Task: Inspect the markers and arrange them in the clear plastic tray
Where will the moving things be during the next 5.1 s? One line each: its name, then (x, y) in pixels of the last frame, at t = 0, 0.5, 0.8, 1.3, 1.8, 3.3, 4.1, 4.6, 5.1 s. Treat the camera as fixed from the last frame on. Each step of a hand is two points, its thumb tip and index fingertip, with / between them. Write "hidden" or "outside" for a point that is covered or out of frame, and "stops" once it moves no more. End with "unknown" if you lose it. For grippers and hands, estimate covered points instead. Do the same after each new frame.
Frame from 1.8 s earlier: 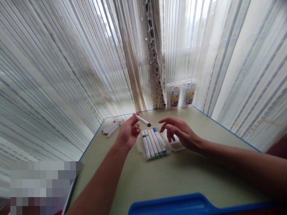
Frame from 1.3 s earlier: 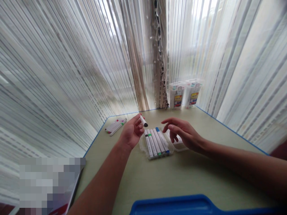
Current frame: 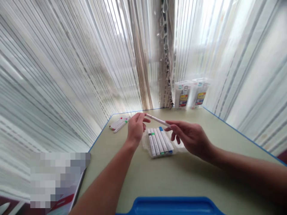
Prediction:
white marker with black ends: (158, 121) (163, 125) (176, 121) (165, 135) (158, 143) (161, 142) (165, 142) (168, 141) (172, 141)
left hand: (145, 113)/(148, 116) (154, 119)/(157, 123) (163, 113)/(164, 121) (165, 124)/(164, 131) (164, 124)/(162, 132) (165, 125)/(163, 130) stops
right hand: (170, 127)/(164, 123) (170, 137)/(166, 133) (173, 137)/(170, 137) (169, 147)/(171, 149) (171, 145)/(173, 148) (174, 151)/(168, 146) (170, 137)/(165, 137) (169, 139)/(167, 142) (168, 138)/(168, 140)

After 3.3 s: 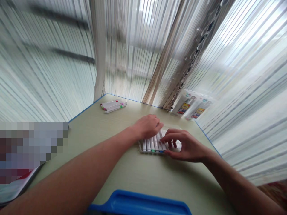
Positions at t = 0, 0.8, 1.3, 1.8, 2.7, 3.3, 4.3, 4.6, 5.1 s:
white marker with black ends: (163, 141) (166, 142) (168, 141) (170, 143) (176, 148) stops
left hand: (163, 124)/(158, 128) (163, 125)/(158, 130) (163, 125)/(158, 129) (163, 124)/(159, 130) (147, 121)/(149, 123) (149, 125)/(149, 126) stops
right hand: (167, 152)/(162, 146) (165, 138)/(160, 136) (164, 139)/(160, 141) (163, 138)/(161, 140) (165, 131)/(163, 127) (154, 129)/(150, 127) (154, 127)/(152, 127) (155, 127)/(152, 129) (155, 131)/(153, 126)

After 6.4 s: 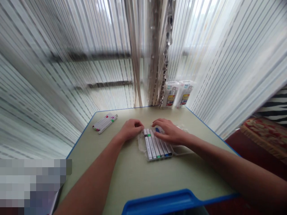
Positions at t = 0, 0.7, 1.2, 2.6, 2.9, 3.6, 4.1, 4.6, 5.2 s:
right hand: (155, 134)/(152, 128) (156, 132)/(154, 130) (155, 133)/(151, 130) (154, 134)/(151, 129) (157, 131)/(153, 130) (157, 133)/(153, 130) (160, 129)/(155, 129) stops

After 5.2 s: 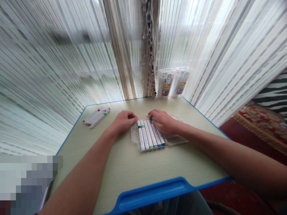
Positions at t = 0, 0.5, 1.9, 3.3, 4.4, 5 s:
right hand: (154, 121)/(149, 120) (154, 118)/(152, 120) (156, 118)/(152, 120) (158, 130)/(150, 119) (167, 105)/(165, 106) (167, 106)/(166, 108)

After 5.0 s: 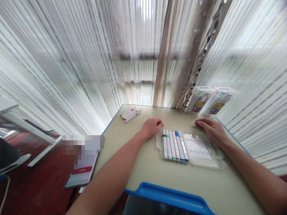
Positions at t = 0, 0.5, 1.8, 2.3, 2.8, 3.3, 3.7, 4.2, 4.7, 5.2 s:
white marker with green band: (132, 118) (132, 118) (132, 118) (137, 113) (141, 117) (173, 113) (172, 118) (178, 117) stops
left hand: (162, 124)/(163, 127) (146, 117)/(149, 117) (125, 135)/(119, 132) (133, 118)/(133, 114) (137, 119)/(139, 119) (184, 116)/(178, 114) (180, 118)/(177, 118) (169, 114)/(172, 114) (168, 115)/(170, 112) (168, 115)/(169, 113)
right hand: (197, 122)/(195, 123) (197, 122)/(194, 124) (196, 123)/(194, 125) (195, 123)/(193, 124) (197, 121)/(194, 123) (192, 124)/(187, 122) (190, 125)/(186, 124) (197, 119)/(193, 116) stops

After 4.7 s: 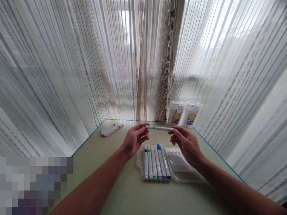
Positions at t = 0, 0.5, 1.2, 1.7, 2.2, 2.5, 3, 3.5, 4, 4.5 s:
white marker with green band: (159, 128) (159, 128) (158, 132) (161, 130) (160, 130) (158, 132) (158, 133) (158, 132) (157, 134) (159, 131)
left hand: (147, 128)/(149, 125) (147, 128)/(148, 125) (152, 131)/(147, 132) (149, 129)/(151, 127) (148, 128)/(150, 128) (150, 130)/(147, 130) (153, 133)/(147, 134) (147, 127)/(148, 130) (152, 133)/(148, 133) (148, 128)/(151, 129)
right hand: (173, 130)/(172, 128) (174, 130)/(172, 128) (171, 132)/(170, 130) (174, 130)/(173, 129) (173, 131)/(173, 131) (172, 133)/(171, 133) (170, 134)/(170, 135) (171, 134)/(171, 135) (170, 135)/(170, 136) (172, 132)/(172, 133)

